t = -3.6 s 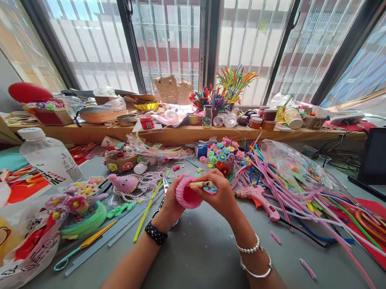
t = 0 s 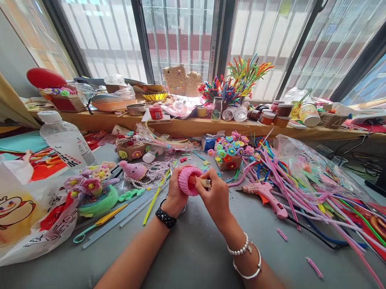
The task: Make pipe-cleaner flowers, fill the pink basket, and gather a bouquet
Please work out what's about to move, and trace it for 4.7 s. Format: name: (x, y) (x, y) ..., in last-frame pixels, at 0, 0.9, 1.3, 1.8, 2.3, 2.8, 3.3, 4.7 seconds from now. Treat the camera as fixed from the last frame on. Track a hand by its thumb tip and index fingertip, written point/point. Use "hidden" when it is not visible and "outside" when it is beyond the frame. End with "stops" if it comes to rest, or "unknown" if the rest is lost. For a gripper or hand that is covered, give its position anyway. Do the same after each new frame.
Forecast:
pink pipe-cleaner basket: (191, 181) (188, 179) (188, 179) (194, 174) (192, 180) (192, 179) (193, 181) (196, 180)
pale yellow lighter: (201, 182) (204, 182) (203, 177) (213, 171) (202, 179) (202, 177) (203, 181) (210, 181)
right hand: (198, 179)/(202, 182) (200, 178)/(203, 182) (203, 176)/(206, 177) (214, 170)/(215, 170) (199, 179)/(201, 180) (200, 179)/(202, 178) (198, 179)/(199, 182) (204, 176)/(205, 180)

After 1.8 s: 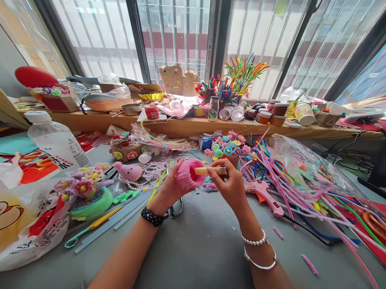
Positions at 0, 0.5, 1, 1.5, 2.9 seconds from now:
pale yellow lighter: (209, 171) (199, 180) (198, 177) (199, 182) (206, 182)
left hand: (185, 163)/(196, 163) (184, 162)/(193, 173) (185, 162)/(194, 173) (188, 166)/(192, 175) (186, 168)/(189, 173)
right hand: (210, 170)/(212, 170) (195, 180)/(197, 180) (196, 180)/(198, 179) (194, 180)/(195, 183) (200, 176)/(202, 180)

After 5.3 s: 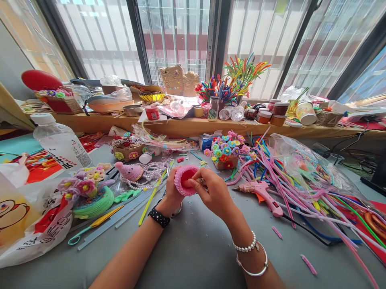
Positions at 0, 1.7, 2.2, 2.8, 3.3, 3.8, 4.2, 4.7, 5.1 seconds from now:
right hand: (193, 182)/(195, 184) (199, 175)/(199, 176) (198, 176)/(198, 181) (197, 179)/(197, 183) (199, 177)/(199, 181) (191, 183)/(193, 188) (192, 183)/(195, 189) (197, 180)/(199, 185) (199, 176)/(200, 179)

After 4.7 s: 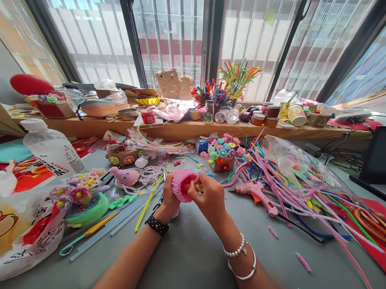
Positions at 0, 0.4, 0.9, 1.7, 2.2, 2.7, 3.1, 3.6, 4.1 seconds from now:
pink pipe-cleaner basket: (184, 185) (187, 183) (187, 182) (184, 182) (179, 184) (186, 179) (187, 178) (189, 183) (181, 176)
pale yellow lighter: (195, 187) (198, 183) (198, 181) (195, 182) (222, 169) (205, 177) (209, 183) (214, 189) (218, 195)
left hand: (177, 171)/(180, 177) (181, 172)/(186, 176) (181, 172)/(186, 174) (174, 170)/(179, 175) (180, 173)/(189, 171) (177, 168)/(185, 167) (199, 190)/(180, 158) (199, 188)/(190, 167) (177, 167)/(185, 165)
right hand: (194, 183)/(196, 188) (196, 179)/(197, 182) (196, 178)/(197, 180) (198, 178)/(199, 181) (227, 166)/(227, 171) (206, 172)/(210, 176) (202, 176)/(204, 185) (204, 175)/(202, 178) (215, 187)/(221, 188)

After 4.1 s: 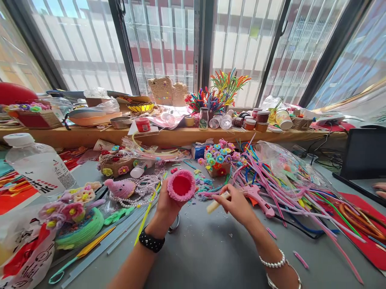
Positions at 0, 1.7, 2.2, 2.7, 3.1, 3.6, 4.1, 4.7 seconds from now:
pink pipe-cleaner basket: (181, 185) (202, 204) (203, 217) (203, 222) (201, 216) (197, 215) stops
pale yellow lighter: (218, 201) (221, 215) stops
small packet of green clay: hidden hidden hidden hidden (290, 159) (192, 181) (190, 179) (195, 175)
left hand: (177, 177)/(184, 174) (197, 190)/(206, 192) (200, 202)/(206, 207) (203, 202)/(205, 207) (200, 198)/(200, 200) (190, 184)/(194, 181) (186, 180)/(181, 184) (194, 186)/(189, 195)
right hand: (215, 194)/(221, 195) (296, 176)/(298, 178) unknown

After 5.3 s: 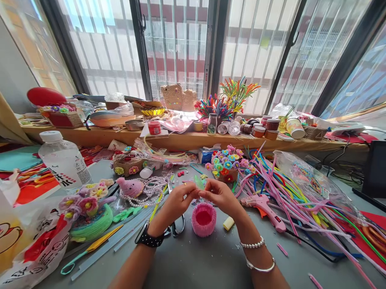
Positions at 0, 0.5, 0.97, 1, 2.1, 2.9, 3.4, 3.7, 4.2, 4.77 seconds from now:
small packet of green clay: (201, 182) (199, 184) (199, 180) (199, 180) (184, 186) (199, 180) (206, 177) (201, 176) (197, 175) (200, 179)
left hand: (199, 192)/(197, 202) (199, 193)/(195, 203) (198, 190)/(197, 198) (198, 190)/(197, 197) (187, 178)/(188, 175) (202, 180)/(202, 174) (201, 181)/(203, 173) (196, 179)/(192, 167) (193, 176)/(194, 176) (196, 179)/(198, 179)
right hand: (200, 194)/(208, 197) (200, 194)/(205, 196) (201, 193)/(201, 198) (201, 193)/(201, 198) (200, 190)/(196, 186) (214, 179)/(210, 179) (213, 180)/(210, 180) (214, 179)/(210, 180) (213, 179)/(215, 179) (208, 184)/(204, 184)

